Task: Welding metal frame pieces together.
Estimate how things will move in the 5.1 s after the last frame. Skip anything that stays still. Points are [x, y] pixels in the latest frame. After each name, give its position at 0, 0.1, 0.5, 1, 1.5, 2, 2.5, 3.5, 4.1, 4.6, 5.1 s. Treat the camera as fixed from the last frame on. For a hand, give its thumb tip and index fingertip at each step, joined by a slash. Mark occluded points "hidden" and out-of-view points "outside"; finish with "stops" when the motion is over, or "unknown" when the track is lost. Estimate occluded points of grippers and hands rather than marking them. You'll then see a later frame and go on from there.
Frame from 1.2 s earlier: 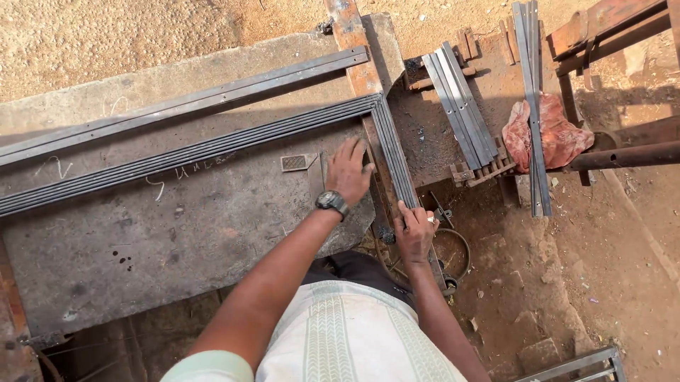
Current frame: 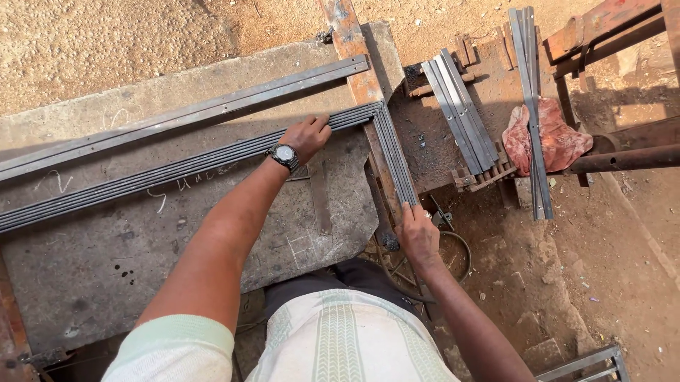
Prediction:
left hand: [319, 137]/[321, 131] [318, 136]/[320, 131] [317, 134]/[319, 130] [316, 134]/[317, 131] [314, 133]/[317, 130] [316, 130]/[317, 129] [315, 133]/[314, 131] [315, 136]/[314, 129] [322, 134]/[324, 131] [334, 133]/[332, 127] [389, 171]/[378, 169]
right hand: [406, 219]/[407, 203] [405, 214]/[406, 208] [406, 217]/[416, 210] [399, 200]/[405, 177] [402, 199]/[407, 176] [402, 213]/[407, 191] [387, 209]/[396, 194] [393, 208]/[400, 194] [397, 203]/[404, 194] [395, 201]/[395, 198] [425, 227]/[435, 216]

